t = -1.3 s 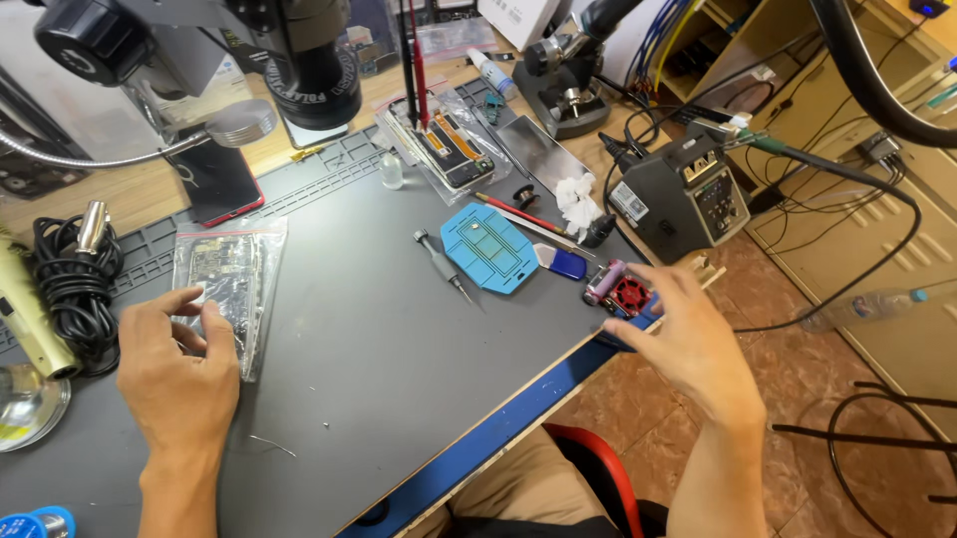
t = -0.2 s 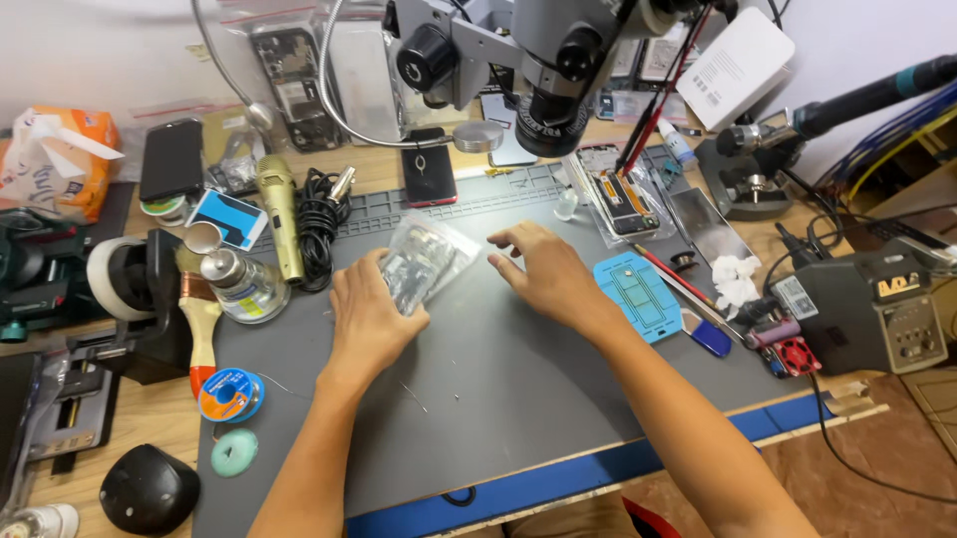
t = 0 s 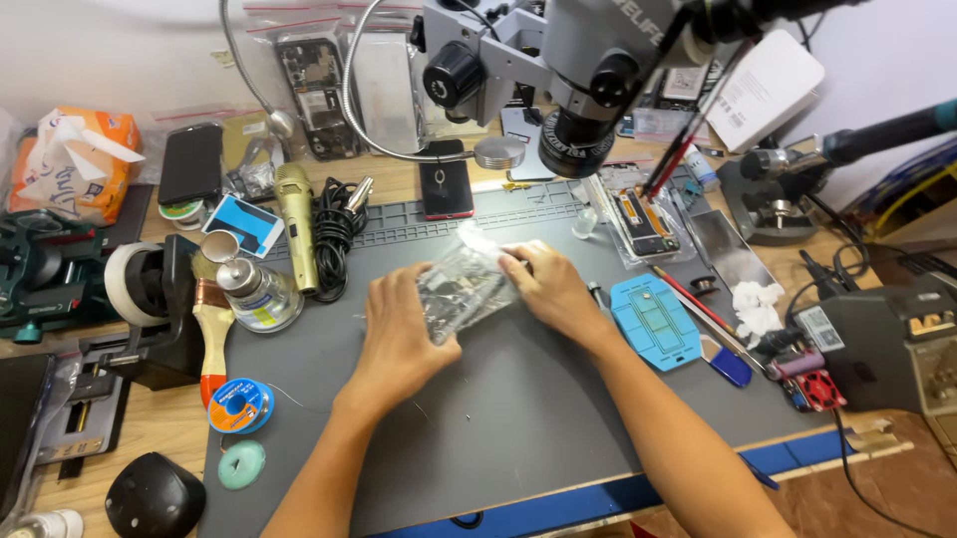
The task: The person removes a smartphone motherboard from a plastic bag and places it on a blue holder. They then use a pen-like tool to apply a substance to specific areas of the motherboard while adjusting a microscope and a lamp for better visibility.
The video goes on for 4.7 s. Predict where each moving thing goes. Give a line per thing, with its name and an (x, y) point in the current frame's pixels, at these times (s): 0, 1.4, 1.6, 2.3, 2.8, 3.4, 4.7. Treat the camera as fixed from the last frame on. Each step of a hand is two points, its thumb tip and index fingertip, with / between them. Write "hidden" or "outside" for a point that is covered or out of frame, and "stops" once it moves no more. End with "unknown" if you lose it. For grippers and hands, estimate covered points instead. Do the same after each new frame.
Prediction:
clear plastic zip bag with phone parts: (461, 284) (456, 289) (462, 294) (476, 301) (436, 286) (445, 293) (440, 280)
opened smartphone body with battery: (456, 290) (457, 293) (467, 299) (478, 309) (447, 288) (455, 294) (479, 272)
left hand: (448, 344)/(429, 266) (455, 333)/(437, 259) (457, 339)/(450, 265) (468, 349)/(466, 273) (450, 322)/(430, 256) (461, 326)/(441, 258) (443, 329)/(408, 242)
right hand: (506, 256)/(499, 251) (522, 234)/(499, 258) (515, 239)/(509, 263) (534, 262)/(534, 239) (500, 277)/(494, 268) (496, 273)/(493, 281) (538, 244)/(526, 243)

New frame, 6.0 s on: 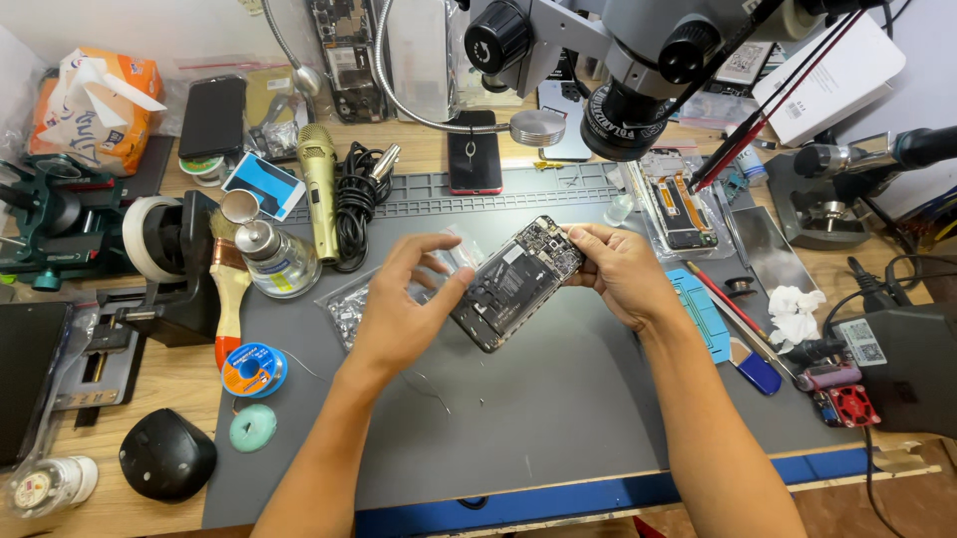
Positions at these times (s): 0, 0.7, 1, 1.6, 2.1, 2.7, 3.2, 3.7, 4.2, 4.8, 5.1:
clear plastic zip bag with phone parts: (381, 296) (381, 296) (381, 296) (381, 296) (403, 294) (407, 293) (367, 294) (379, 292) stops
opened smartphone body with battery: (517, 282) (515, 291) (517, 365) (514, 370) (514, 370) (514, 370) (514, 370) (512, 358) (514, 343) (469, 265) (490, 279)
smartphone motherboard: (549, 247) (546, 255) (529, 316) (523, 320) (523, 320) (523, 320) (523, 320) (522, 312) (516, 291) (462, 211) (498, 232)
small black SIM tray: hidden (452, 267) (444, 254) (483, 276) (496, 233) (471, 252) hidden hidden hidden hidden hidden
left hand: (475, 275)/(459, 239) (469, 279)/(458, 252) (455, 265)/(440, 235) (494, 295)/(489, 257) (479, 307)/(422, 211) (503, 320)/(425, 216) (439, 259)/(423, 227) (510, 295)/(503, 289) (486, 276)/(486, 258) (490, 283)/(482, 245) (506, 296)/(506, 260)
right hand: (571, 230)/(554, 230) (566, 238)/(550, 238) (536, 291)/(523, 296) (496, 271)/(493, 256) (503, 230)/(503, 218) (475, 247)/(475, 236) (576, 294)/(567, 296) (517, 433)/(558, 355) (535, 392)/(538, 352) (532, 239)/(528, 227) (591, 248)/(547, 308)

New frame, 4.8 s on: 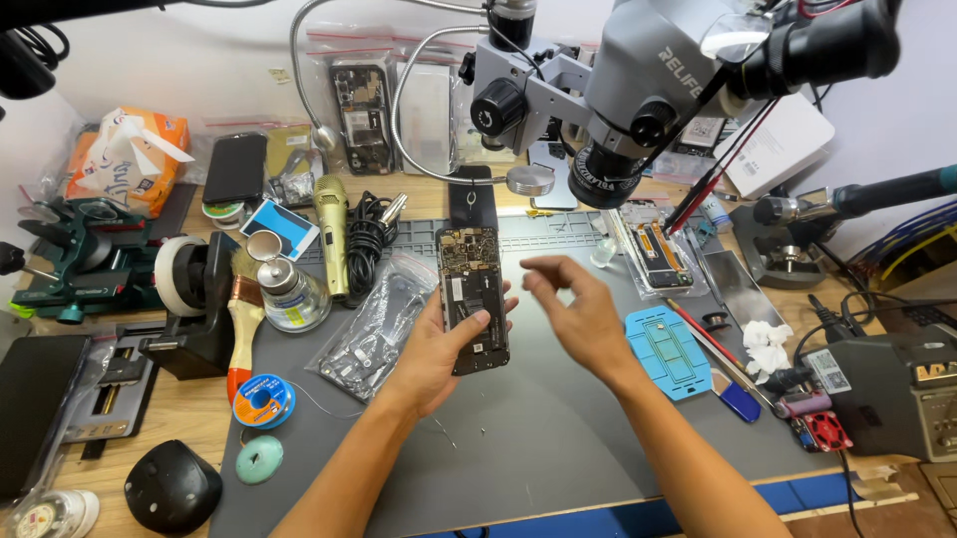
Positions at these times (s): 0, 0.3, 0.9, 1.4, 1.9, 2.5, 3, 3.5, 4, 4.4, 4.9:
opened smartphone body with battery: (474, 299) (492, 313) (498, 315) (499, 306) (508, 311) (517, 318) (500, 317) (507, 312) (515, 317) (498, 319) (492, 321)
smartphone motherboard: (468, 251) (498, 270) (508, 276) (513, 275) (525, 284) (536, 293) (511, 278) (523, 284) (532, 289) (507, 275) (494, 274)
left hand: (493, 315)/(485, 282) (506, 327)/(505, 296) (512, 334)/(512, 297) (509, 336)/(506, 282) (519, 343)/(517, 288) (523, 349)/(530, 291) (512, 339)/(511, 297) (518, 347)/(514, 289) (521, 354)/(524, 291) (514, 333)/(515, 295) (484, 291)/(510, 297)
right hand: (529, 276)/(525, 266) (582, 282)/(544, 337) (575, 286)/(546, 344) (577, 287)/(553, 344) (578, 286)/(556, 340) (585, 282)/(564, 335) (589, 296)/(569, 356) (582, 301)/(565, 359) (585, 298)/(570, 355) (591, 296)/(572, 346) (545, 291)/(537, 267)

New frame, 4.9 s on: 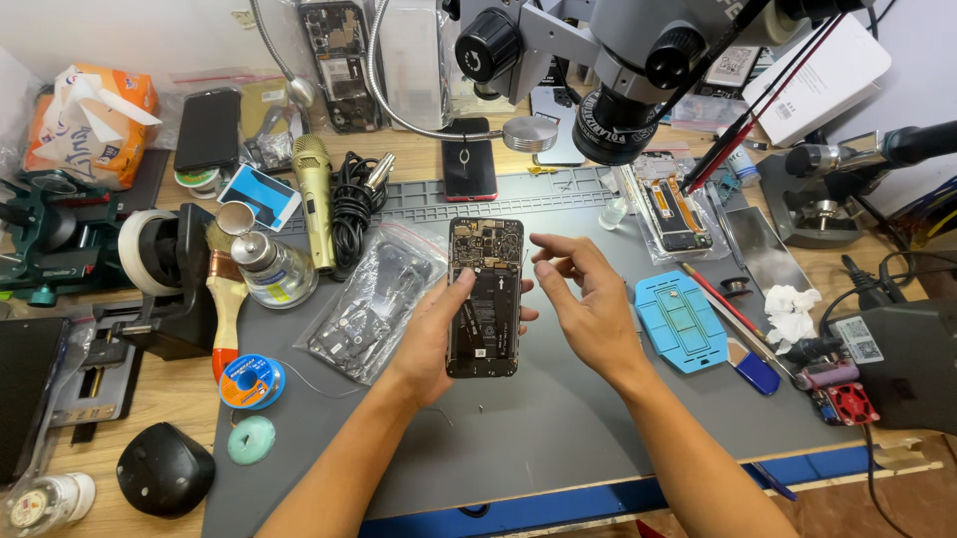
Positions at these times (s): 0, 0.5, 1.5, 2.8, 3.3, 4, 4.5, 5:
opened smartphone body with battery: (484, 297) (480, 311) (484, 313) (492, 312) (509, 313) (499, 313) stops
smartphone motherboard: (486, 245) (476, 260) (487, 268) (540, 238) (537, 241) (484, 264) (478, 279) (478, 274)
left hand: (474, 265)/(504, 269) (482, 273)/(503, 279) (485, 298)/(498, 280) (486, 305)/(487, 269) (499, 300)/(492, 257) (465, 258)/(485, 218) (452, 262)/(498, 240) (451, 261)/(492, 233)
right hand: (544, 262)/(535, 235) (530, 273)/(516, 248) (530, 270)/(522, 253) (576, 236)/(574, 230) (570, 235)/(568, 229) (499, 308)/(499, 291) (553, 253)/(553, 252) (536, 263)/(547, 288)

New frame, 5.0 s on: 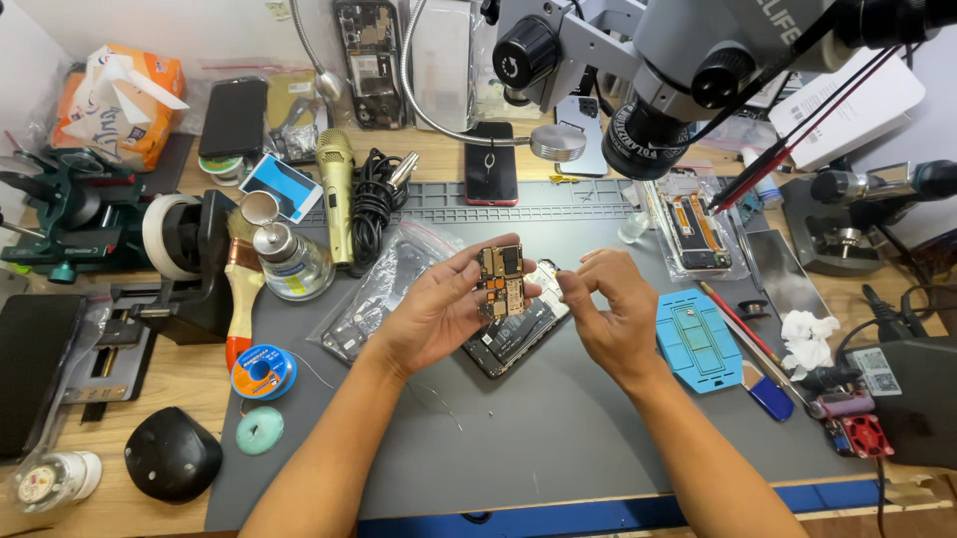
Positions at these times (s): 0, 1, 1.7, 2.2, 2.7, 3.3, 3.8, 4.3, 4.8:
smartphone motherboard: (502, 279) (506, 282) (509, 287) (506, 280) (500, 280) (506, 281) (516, 288) (510, 268) (526, 247)
left hand: (477, 265)/(518, 239) (502, 274)/(514, 248) (508, 279)/(517, 257) (503, 272)/(513, 256) (487, 256)/(512, 249) (490, 259)/(521, 246) (499, 272)/(521, 251) (482, 251)/(499, 245) (477, 255)/(492, 244)
right hand: (561, 272)/(569, 298) (520, 295)/(515, 292) (517, 301)/(511, 305) (520, 296)/(514, 296) (565, 277)/(567, 278) (559, 274)/(554, 272) (539, 287)/(534, 282) (527, 292)/(528, 273) (558, 255)/(552, 249)

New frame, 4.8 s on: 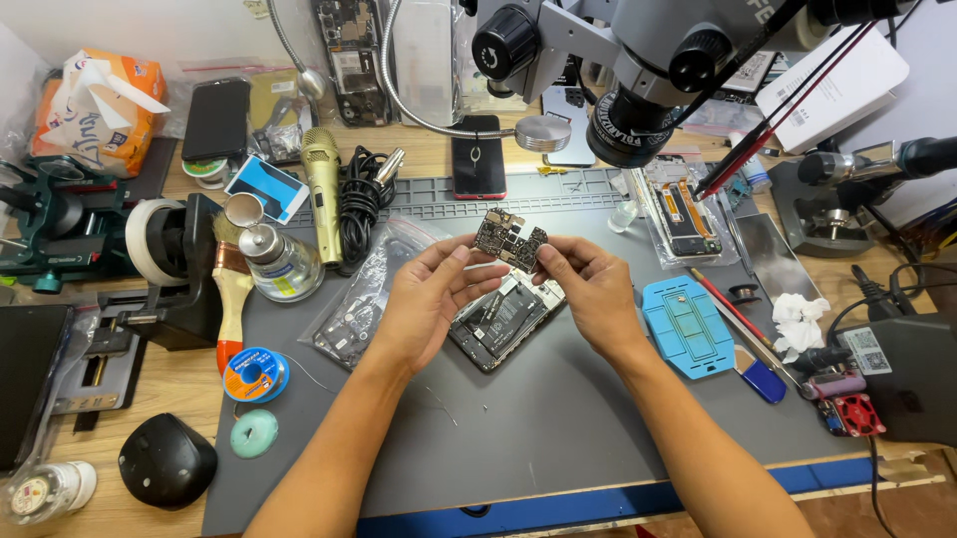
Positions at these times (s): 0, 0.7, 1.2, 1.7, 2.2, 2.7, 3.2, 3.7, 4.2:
smartphone motherboard: (511, 241) (492, 256) (491, 272) (503, 288) (503, 286) (502, 283) (503, 246) (507, 253) (521, 266)
left hand: (462, 251)/(478, 239) (463, 245)/(483, 228) (474, 254)/(499, 238) (489, 272)/(504, 259) (488, 267)/(505, 248) (480, 261)/(507, 246) (470, 250)/(490, 240) (492, 264)/(502, 246) (518, 291)/(516, 254)
right hand: (544, 247)/(538, 242) (509, 281)/(507, 265) (522, 277)/(518, 269) (519, 286)/(513, 283) (521, 285)/(515, 278) (523, 283)/(517, 275) (539, 262)/(534, 252) (539, 257)/(534, 247) (535, 262)/(534, 261)

